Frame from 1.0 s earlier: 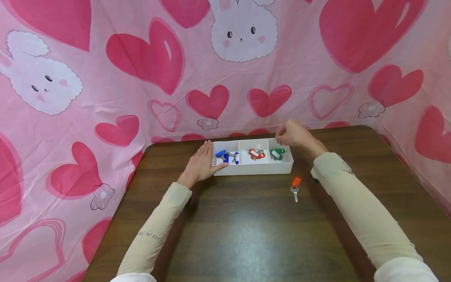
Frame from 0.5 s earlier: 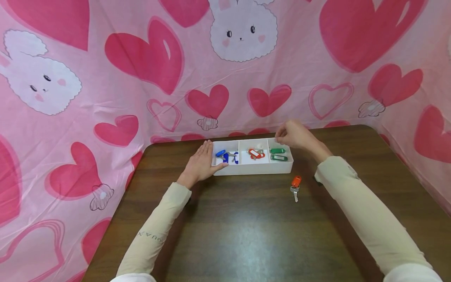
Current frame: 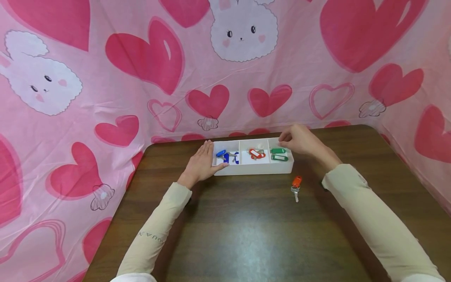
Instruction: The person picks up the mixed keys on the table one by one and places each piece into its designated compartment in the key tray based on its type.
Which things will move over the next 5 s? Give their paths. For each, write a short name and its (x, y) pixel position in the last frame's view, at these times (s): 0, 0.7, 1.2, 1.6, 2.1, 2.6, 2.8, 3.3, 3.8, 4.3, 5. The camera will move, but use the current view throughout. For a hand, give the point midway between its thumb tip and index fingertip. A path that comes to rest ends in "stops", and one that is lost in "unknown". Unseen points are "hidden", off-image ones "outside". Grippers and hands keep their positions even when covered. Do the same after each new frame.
right hand: (280, 144) (288, 154) (293, 165) (296, 175) (298, 185) (298, 191) (298, 191) (298, 189) (298, 190) (301, 195) (305, 183)

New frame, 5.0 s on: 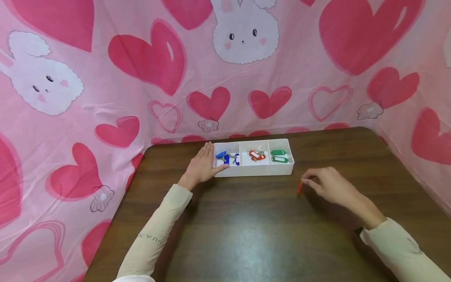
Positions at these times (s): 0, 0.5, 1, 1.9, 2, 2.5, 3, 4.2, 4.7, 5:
key with red-orange tag: (300, 186) (299, 177) (293, 168) (287, 153) (286, 152) (281, 146) (274, 144) (257, 144) stops
right hand: (305, 184) (304, 177) (299, 166) (291, 150) (290, 148) (284, 142) (278, 140) (258, 137) (256, 139) (256, 142)

